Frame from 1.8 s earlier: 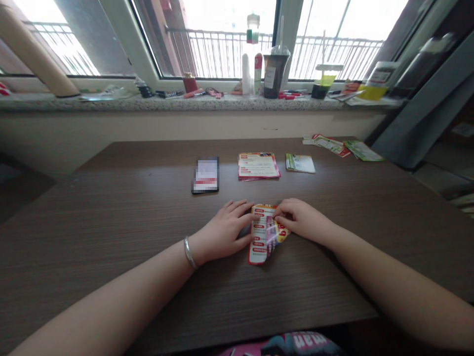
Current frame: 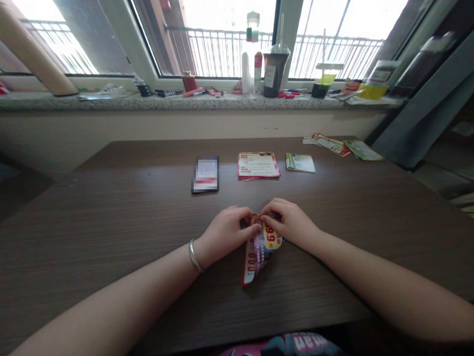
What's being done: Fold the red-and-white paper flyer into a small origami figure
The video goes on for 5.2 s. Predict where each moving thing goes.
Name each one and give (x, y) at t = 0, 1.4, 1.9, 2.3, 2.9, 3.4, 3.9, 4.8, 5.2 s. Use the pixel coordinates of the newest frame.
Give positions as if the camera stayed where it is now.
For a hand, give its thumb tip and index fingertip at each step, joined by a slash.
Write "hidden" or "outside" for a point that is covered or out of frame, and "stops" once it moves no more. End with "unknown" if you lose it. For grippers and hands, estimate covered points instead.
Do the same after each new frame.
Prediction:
red-and-white paper flyer: (260, 244) (260, 218) (258, 226) (258, 227) (259, 227) (257, 236) (261, 240) (262, 234) (261, 216)
left hand: (260, 227)/(251, 228) (253, 214)/(251, 217) (256, 214)/(256, 212) (256, 211)/(255, 213) (256, 212)/(255, 214) (258, 215)/(256, 214) (257, 217)/(255, 219) (257, 213)/(254, 213) (251, 204)/(244, 204)
right hand: (263, 218)/(263, 220) (269, 209)/(274, 215) (267, 213)/(269, 219) (266, 215)/(269, 220) (266, 216)/(268, 219) (266, 215)/(268, 218) (265, 217)/(267, 217) (268, 210)/(265, 206) (270, 221)/(262, 211)

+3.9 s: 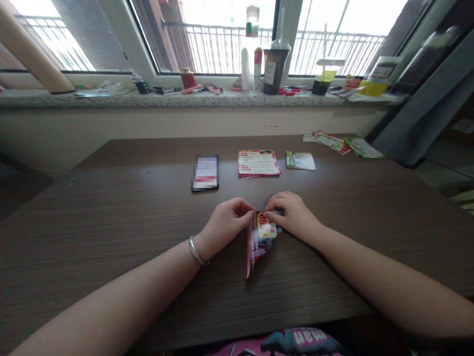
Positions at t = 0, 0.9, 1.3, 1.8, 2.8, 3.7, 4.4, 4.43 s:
red-and-white paper flyer: (260, 237) (261, 231) (260, 213) (267, 212) (266, 214) (253, 227) (257, 211) (257, 211)
left hand: (256, 214)/(254, 216) (256, 210)/(253, 210) (250, 201)/(243, 201) (254, 204)/(247, 204) (252, 207)/(247, 204) (246, 207)/(246, 207) (254, 206)/(251, 202) (253, 206)/(252, 202)
right hand: (264, 214)/(266, 214) (267, 207)/(264, 203) (269, 218)/(262, 208) (272, 194)/(275, 188) (265, 200)/(273, 183) (260, 217)/(253, 213) (265, 202)/(263, 201) (265, 202)/(264, 201)

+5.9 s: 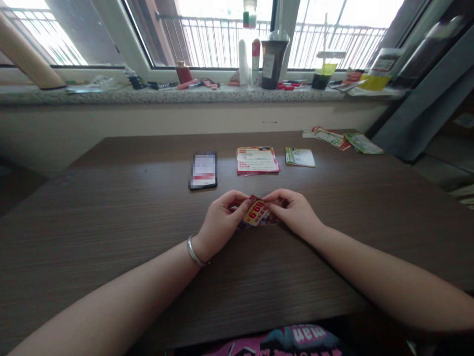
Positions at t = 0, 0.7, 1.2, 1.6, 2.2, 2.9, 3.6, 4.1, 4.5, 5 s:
red-and-white paper flyer: (256, 214) (257, 225) (256, 229) (254, 228) (257, 211) (257, 212) (257, 224) (258, 234) (257, 231) (254, 229)
left hand: (254, 203)/(252, 205) (255, 208)/(252, 209) (255, 209)/(253, 212) (254, 205)/(249, 211) (250, 206)/(248, 206) (251, 205)/(248, 211) (255, 208)/(254, 210) (255, 212)/(251, 215) (253, 211)/(253, 212) (246, 207)/(248, 209)
right hand: (265, 205)/(262, 203) (267, 205)/(266, 205) (265, 208)/(263, 210) (263, 209)/(262, 209) (265, 203)/(266, 203) (264, 204)/(265, 205) (262, 211)/(262, 212) (266, 212)/(264, 213) (264, 211)/(263, 211) (257, 214)/(256, 212)

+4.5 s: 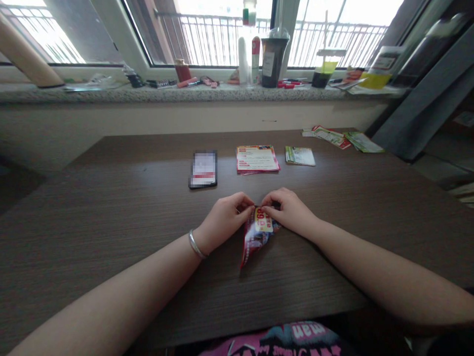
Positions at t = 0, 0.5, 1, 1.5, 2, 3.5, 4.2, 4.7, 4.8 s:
red-and-white paper flyer: (258, 229) (255, 227) (248, 212) (246, 211) (246, 211) (259, 195) (261, 195) stops
left hand: (253, 209)/(254, 210) (247, 205)/(249, 207) (240, 197)/(240, 200) (237, 197)/(238, 199) (237, 196)/(237, 199) (255, 219)/(261, 214) (257, 223)/(266, 213) stops
right hand: (265, 209)/(263, 209) (258, 212)/(256, 210) (258, 219)/(256, 219) (263, 227)/(255, 224) (265, 229)/(255, 226) (267, 211)/(263, 212) (269, 212)/(265, 212) stops

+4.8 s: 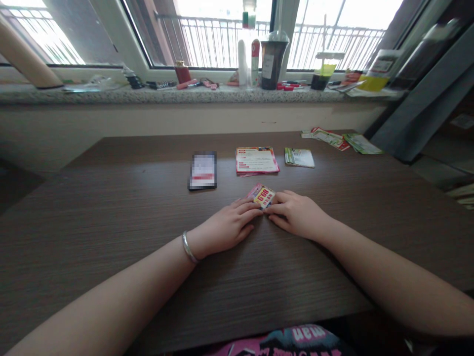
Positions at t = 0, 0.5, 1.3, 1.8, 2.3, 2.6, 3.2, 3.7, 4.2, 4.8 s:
left hand: (255, 226)/(267, 214) (254, 226)/(264, 215) (255, 228)/(264, 218) (259, 227)/(270, 212) (248, 220)/(259, 211) (227, 217)/(245, 211) (228, 211)/(223, 215) (249, 229)/(253, 205) (253, 237)/(266, 222) (246, 229)/(250, 197)
right hand: (271, 217)/(265, 214) (278, 213)/(280, 215) (311, 205)/(310, 208) (277, 215)/(267, 212) (275, 214)/(270, 212) (275, 213)/(269, 211) (277, 214)/(269, 212) (277, 215)/(267, 211) (270, 224)/(265, 196) (273, 222)/(269, 209)

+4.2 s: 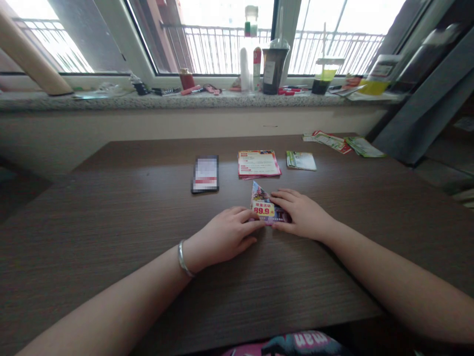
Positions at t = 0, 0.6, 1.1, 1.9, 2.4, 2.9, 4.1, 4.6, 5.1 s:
red-and-white paper flyer: (264, 207) (262, 209) (261, 207) (274, 197) (266, 209) (266, 213) (257, 223) (260, 230) (274, 236)
left hand: (256, 239)/(269, 225) (249, 231)/(253, 200) (244, 217)/(242, 209) (250, 226)/(258, 221) (252, 224)/(259, 207) (254, 228)/(258, 216) (248, 223)/(254, 208) (250, 230)/(258, 209) (255, 234)/(268, 219)
right hand: (273, 226)/(267, 199) (276, 225)/(271, 212) (276, 210)/(273, 213) (294, 192)/(287, 185) (285, 213)/(275, 206) (279, 216)/(267, 207) (276, 230)/(268, 231) (283, 221)/(273, 227) (284, 216)/(288, 223)

